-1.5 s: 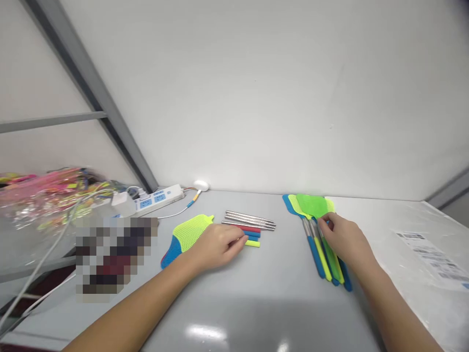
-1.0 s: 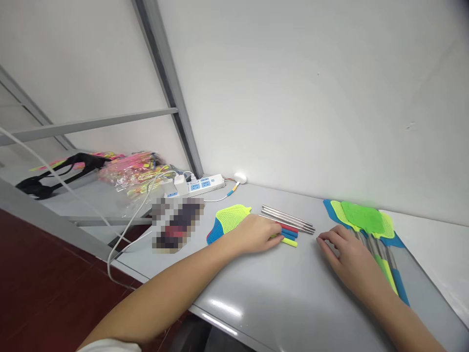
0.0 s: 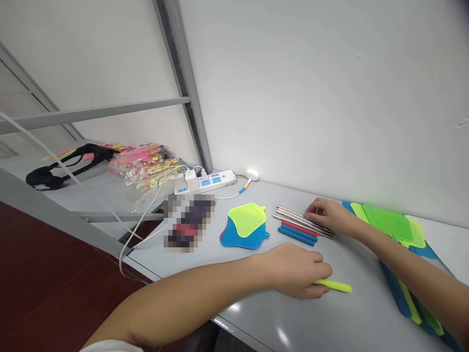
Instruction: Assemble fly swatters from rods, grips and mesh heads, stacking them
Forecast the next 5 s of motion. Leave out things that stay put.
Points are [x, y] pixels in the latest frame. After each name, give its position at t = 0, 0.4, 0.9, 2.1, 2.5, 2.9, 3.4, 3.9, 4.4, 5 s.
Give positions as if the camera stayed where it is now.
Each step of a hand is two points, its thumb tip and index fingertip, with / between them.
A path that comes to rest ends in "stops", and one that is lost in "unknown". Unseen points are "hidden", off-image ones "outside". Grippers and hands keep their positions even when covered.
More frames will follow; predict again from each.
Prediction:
yellow-green grip: [331, 285] [330, 285] [338, 281] [341, 270] [341, 270] [341, 270] [341, 270] [310, 246] [305, 234] [297, 235]
telescopic metal rod: [303, 217] [304, 217] [361, 204] [373, 254] [376, 263] [376, 272] [401, 269] [407, 262] [398, 269] [356, 283]
blue grip: [296, 237] [296, 237] [296, 237] [303, 228] [309, 237] [313, 246] [343, 241] [347, 236] [339, 246] [310, 263]
left hand: [329, 295]/[318, 280] [327, 294]/[319, 282] [327, 287]/[323, 275] [305, 226]/[305, 228] [308, 234]/[311, 236] [317, 246]/[322, 248] [331, 259]/[338, 230] [308, 243]/[301, 245] [317, 244]/[319, 228] [299, 219]/[333, 234]
right hand: [306, 213]/[308, 218] [307, 214]/[307, 219] [368, 215]/[367, 212] [394, 267]/[380, 256] [398, 276]/[386, 265] [395, 286]/[384, 273] [401, 275]/[388, 264] [406, 269]/[395, 258] [399, 277]/[387, 266] [365, 289]/[363, 292]

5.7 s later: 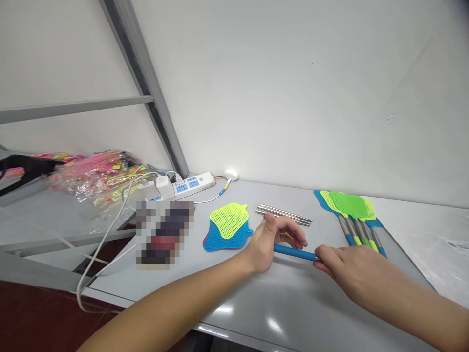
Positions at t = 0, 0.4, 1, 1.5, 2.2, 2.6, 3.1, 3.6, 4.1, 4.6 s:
telescopic metal rod: [320, 259] [331, 234] [320, 237] [321, 239] [292, 210] [230, 156] [250, 180] [258, 181] [261, 178] [309, 221]
blue grip: [293, 252] [309, 246] [307, 253] [308, 254] [288, 234] [228, 176] [243, 193] [248, 194] [250, 194] [287, 226]
blue mesh swatter head: [224, 239] [224, 239] [224, 239] [224, 239] [224, 239] [224, 239] [236, 246] [259, 251] [275, 234] [369, 194]
blue mesh swatter head: hidden hidden hidden hidden hidden hidden hidden [236, 249] [253, 261] [253, 261]
left hand: [267, 211]/[306, 242] [320, 258]/[303, 258] [316, 269]/[300, 262] [311, 265]/[306, 260] [294, 235]/[299, 230] [233, 174]/[238, 180] [249, 190]/[250, 196] [254, 193]/[254, 200] [258, 192]/[258, 197] [289, 231]/[291, 229]
right hand: [318, 265]/[332, 273] [341, 236]/[343, 224] [325, 198]/[336, 231] [318, 210]/[330, 239] [303, 213]/[303, 202] [252, 260]/[238, 244] [253, 269]/[243, 253] [264, 275]/[259, 252] [304, 242]/[288, 235] [360, 198]/[355, 199]

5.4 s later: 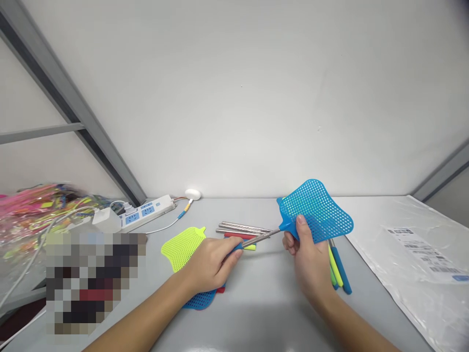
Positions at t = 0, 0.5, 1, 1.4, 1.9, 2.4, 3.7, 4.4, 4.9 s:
telescopic metal rod: [260, 238] [258, 240] [256, 241] [254, 239] [255, 245] [254, 260] [264, 251] [247, 273] [249, 272]
blue grip: [236, 248] [237, 250] [236, 251] [236, 250] [237, 254] hidden hidden outside outside
blue mesh swatter head: [315, 211] [314, 215] [310, 213] [305, 213] [306, 224] hidden [338, 212] [296, 213] [302, 211]
left hand: [238, 253]/[239, 255] [239, 254]/[242, 252] [239, 252]/[240, 248] [239, 253]/[241, 248] [243, 256]/[242, 253] [250, 269]/[241, 275] [247, 267]/[243, 284] [253, 258]/[253, 283] [253, 257]/[243, 283]
right hand: [299, 217]/[297, 227] [292, 220]/[289, 235] [284, 222]/[288, 247] [281, 221]/[282, 247] [268, 233]/[271, 248] unknown

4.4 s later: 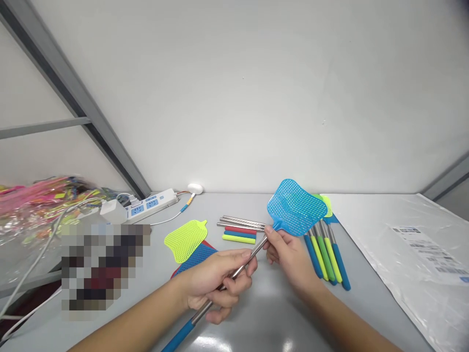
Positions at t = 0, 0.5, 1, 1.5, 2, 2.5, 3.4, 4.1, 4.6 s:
telescopic metal rod: [245, 265] [246, 264] [253, 260] [259, 254] [253, 262] [265, 263] [281, 252] [271, 247] [283, 248]
blue grip: [178, 337] [181, 334] [178, 333] [178, 323] hidden hidden [160, 351] [157, 343] [155, 336]
blue mesh swatter head: [295, 207] [302, 205] [323, 195] [347, 179] [317, 190] [374, 171] [400, 150] [394, 134] [424, 148]
left hand: [250, 250]/[250, 274] [251, 249]/[240, 274] [251, 255]/[238, 280] [249, 257]/[238, 281] [250, 257]/[250, 283] [253, 262]/[242, 288] [256, 264]/[243, 289] [253, 256]/[243, 281] [247, 264]/[253, 281]
right hand: [265, 229]/[266, 247] [273, 222]/[284, 245] [297, 208]/[304, 228] [300, 206]/[309, 232] [272, 226]/[282, 253] [326, 197]/[325, 217] [325, 197]/[325, 219] [275, 222]/[275, 252] unknown

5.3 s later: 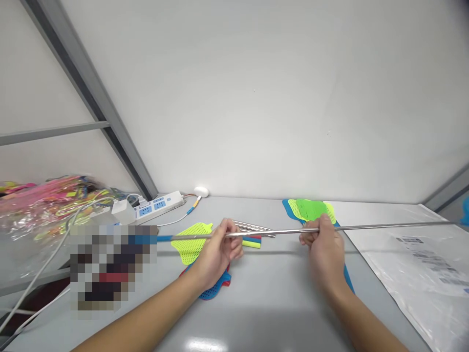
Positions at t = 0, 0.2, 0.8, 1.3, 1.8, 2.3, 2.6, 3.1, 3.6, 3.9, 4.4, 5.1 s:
telescopic metal rod: [289, 232] [278, 233] [252, 217] [259, 218] [276, 221] [281, 223] [273, 219] [265, 221] [257, 220] [251, 217] [248, 230] [268, 222]
blue grip: [152, 239] [137, 227] [124, 216] [131, 217] [157, 220] [158, 221] [151, 215] [145, 216] [142, 214] [139, 213] [161, 223] [186, 220]
blue mesh swatter head: [465, 212] [444, 229] [413, 218] [424, 220] [449, 224] [445, 224] [450, 227] [430, 229] [413, 229] [397, 224] [348, 237] [368, 227]
left hand: [229, 220]/[232, 240] [215, 212]/[213, 235] [171, 199]/[181, 218] [169, 203]/[179, 219] [185, 206]/[193, 217] [189, 208]/[197, 219] [173, 204]/[182, 214] [167, 205]/[177, 213] [158, 202]/[170, 210] [155, 202]/[168, 209] [194, 209]/[206, 225] [193, 208]/[197, 216]
right hand: [322, 215]/[317, 237] [300, 218]/[306, 242] [323, 204]/[331, 227] [342, 205]/[343, 227] [369, 212]/[353, 211] [353, 214]/[333, 212] [349, 208]/[320, 208] [348, 213]/[323, 210] [349, 210]/[319, 206] [372, 214]/[344, 201] [319, 222]/[298, 213] [346, 215]/[321, 205]

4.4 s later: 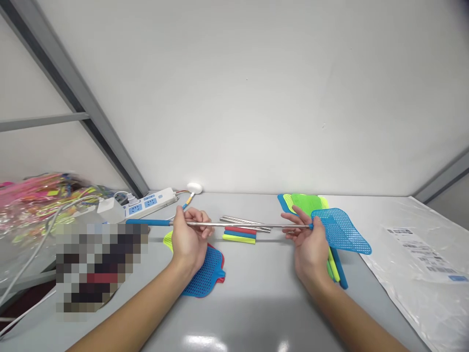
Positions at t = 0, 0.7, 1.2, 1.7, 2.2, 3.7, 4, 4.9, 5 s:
telescopic metal rod: [242, 226] [262, 218] [280, 216] [277, 224] [273, 232] [284, 214] [314, 217] [308, 225] [308, 224]
blue grip: [148, 222] [175, 218] [198, 217] [215, 227] [217, 234] [289, 263] [328, 251] [322, 259] [322, 260]
blue mesh swatter head: [342, 231] [362, 220] [388, 218] [361, 224] [352, 232] [279, 170] [304, 191] [298, 202] [298, 202]
left hand: [184, 206]/[198, 223] [184, 206]/[188, 213] [185, 205]/[185, 210] [200, 213]/[203, 221] [205, 220]/[211, 229] [261, 280]/[268, 275] [252, 268]/[254, 274] [248, 265]/[249, 273] [248, 265]/[249, 273]
right hand: [314, 216]/[292, 208] [340, 208]/[316, 199] [361, 207]/[334, 196] [335, 213]/[311, 202] [323, 219]/[297, 210] [282, 223]/[291, 238] [313, 219]/[323, 234] [312, 230]/[321, 241] [311, 230]/[320, 240]

